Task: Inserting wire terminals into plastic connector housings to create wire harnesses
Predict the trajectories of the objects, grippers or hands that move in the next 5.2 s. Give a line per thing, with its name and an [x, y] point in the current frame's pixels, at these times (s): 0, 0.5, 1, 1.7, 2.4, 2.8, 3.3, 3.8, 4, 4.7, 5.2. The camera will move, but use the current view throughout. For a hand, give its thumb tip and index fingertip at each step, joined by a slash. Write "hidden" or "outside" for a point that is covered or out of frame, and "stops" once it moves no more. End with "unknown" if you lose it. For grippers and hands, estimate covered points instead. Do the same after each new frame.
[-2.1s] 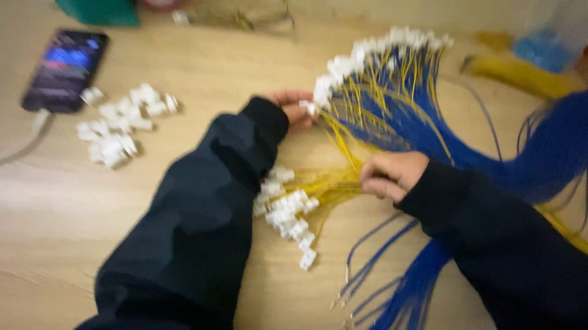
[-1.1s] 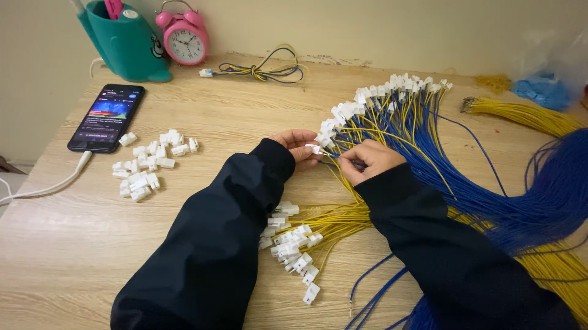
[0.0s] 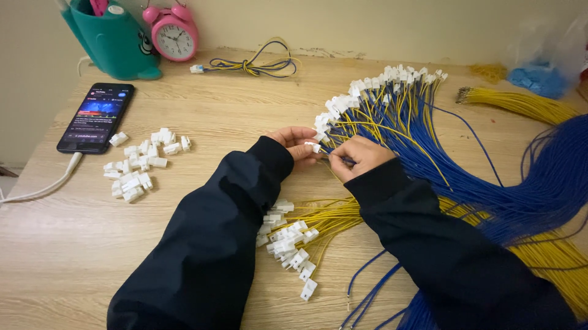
blue wire with metal terminal: [355, 277] [355, 277] [355, 277] [355, 277] [355, 277] [355, 285] [342, 157] [326, 141] [326, 142] [325, 143] [331, 139]
left hand: [312, 148]/[313, 134] [313, 145]/[312, 131] [310, 141]/[312, 130] [295, 121]/[312, 128] [308, 130]/[311, 129] [311, 128]/[312, 125] [310, 136]/[313, 126] [311, 132]/[313, 129] [311, 133]/[311, 133] [308, 133]/[307, 136] [306, 131]/[310, 132]
right hand: [332, 155]/[337, 160] [327, 157]/[325, 152] [319, 197]/[326, 192] [342, 168]/[347, 166] [358, 194]/[355, 197] [350, 284]/[356, 276] [346, 158]/[345, 157] [327, 142]/[328, 146] [325, 145]/[325, 147] [324, 146]/[326, 141] [333, 143]/[333, 145]

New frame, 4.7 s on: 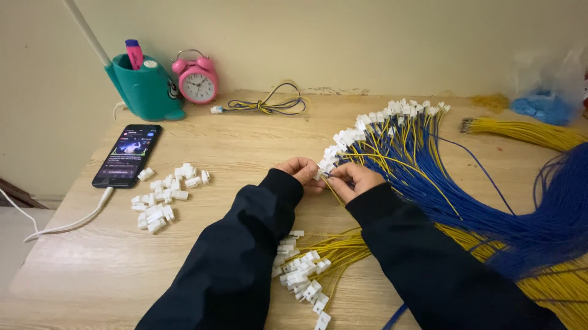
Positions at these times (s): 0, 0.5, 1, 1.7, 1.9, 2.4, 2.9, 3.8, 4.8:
blue wire with metal terminal: [332, 175] [337, 172] [333, 183] [336, 189] [337, 190] [336, 190] [333, 186] hidden hidden
right hand: [331, 178]/[332, 173] [340, 175]/[340, 177] [333, 189]/[333, 188] [338, 184]/[338, 187] [339, 182]/[340, 185] [336, 185]/[338, 188] [339, 183]/[338, 186] [320, 237]/[328, 229] [376, 282]/[381, 284]

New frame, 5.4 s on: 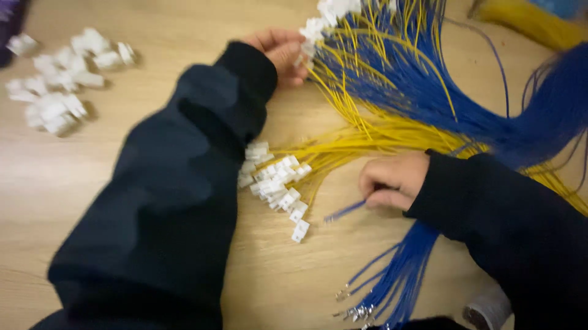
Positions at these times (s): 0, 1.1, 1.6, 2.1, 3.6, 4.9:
blue wire with metal terminal: [349, 209] [320, 59] [323, 57] [323, 61] [324, 57] hidden
blue wire with metal terminal: [353, 209] [333, 49] [338, 49] [341, 52] [338, 60] [305, 123]
left hand: [300, 48]/[300, 39] [295, 53]/[300, 49] [289, 52]/[298, 39] [289, 49]/[298, 40] [290, 48]/[296, 43] [295, 50]/[290, 32]
right hand: [366, 201]/[371, 197] [321, 54]/[319, 51] [329, 54]/[332, 53] [331, 65]/[334, 67] [327, 61]/[332, 66] [307, 142]/[311, 134]

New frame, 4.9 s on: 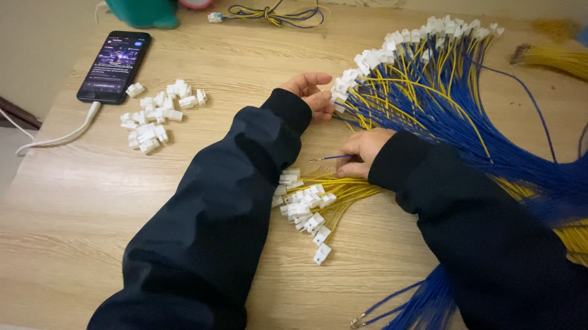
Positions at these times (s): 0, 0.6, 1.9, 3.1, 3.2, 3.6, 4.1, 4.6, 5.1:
white connector with yellow wire: hidden [318, 100] [318, 103] [325, 108] [326, 109] [330, 114] [328, 105] [326, 104] hidden
white connector with yellow wire: hidden hidden hidden hidden hidden hidden hidden [309, 171] [325, 106]
blue wire with metal terminal: [337, 157] [357, 110] [344, 113] [342, 114] [341, 114] [341, 116] hidden hidden hidden
left hand: [333, 96]/[330, 81] [313, 87]/[325, 96] [315, 107]/[321, 96] [318, 108]/[324, 100] [320, 110]/[325, 102] [324, 114]/[329, 105] [323, 101]/[320, 90] [316, 98]/[316, 90] [314, 94]/[317, 90]
right hand: [339, 174]/[343, 167] [359, 121]/[365, 116] [350, 116]/[353, 113] [349, 117]/[352, 119] [347, 116]/[351, 118] [343, 115]/[346, 119] [342, 156]/[348, 149] [343, 158]/[352, 152] [353, 128]/[358, 123]

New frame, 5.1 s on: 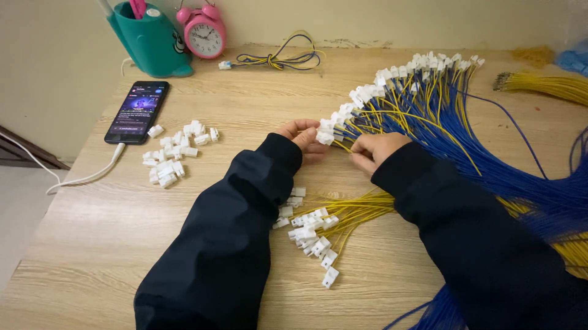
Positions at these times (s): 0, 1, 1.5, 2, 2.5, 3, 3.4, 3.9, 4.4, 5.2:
bundle of blue wires: [441, 313] [441, 313] [435, 280] [423, 301] [466, 318] [469, 317] [449, 257] [392, 245] [384, 252] [382, 254]
right hand: [351, 157]/[355, 152] [417, 300]/[412, 287] [438, 312]/[419, 276] [426, 309]/[407, 291] [446, 329]/[443, 320] [444, 322]/[448, 320] [459, 264]/[434, 242] [395, 252]/[374, 240] [390, 266]/[375, 243] [390, 193]/[388, 189]

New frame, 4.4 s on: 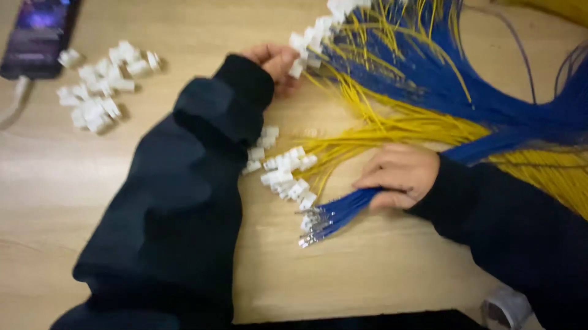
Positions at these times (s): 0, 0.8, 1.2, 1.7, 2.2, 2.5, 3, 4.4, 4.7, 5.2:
blue wire with metal terminal: hidden [355, 126] [329, 74] [318, 82] [322, 78] [323, 66] [324, 80] [316, 79] [318, 77] hidden
right hand: [371, 208]/[355, 185] [374, 127]/[372, 123] [330, 73]/[330, 68] [322, 84]/[321, 82] [327, 80]/[327, 89] [329, 75]/[329, 78] [326, 85]/[332, 88] [312, 79]/[322, 89] [310, 78]/[312, 78] [318, 138]/[324, 134]

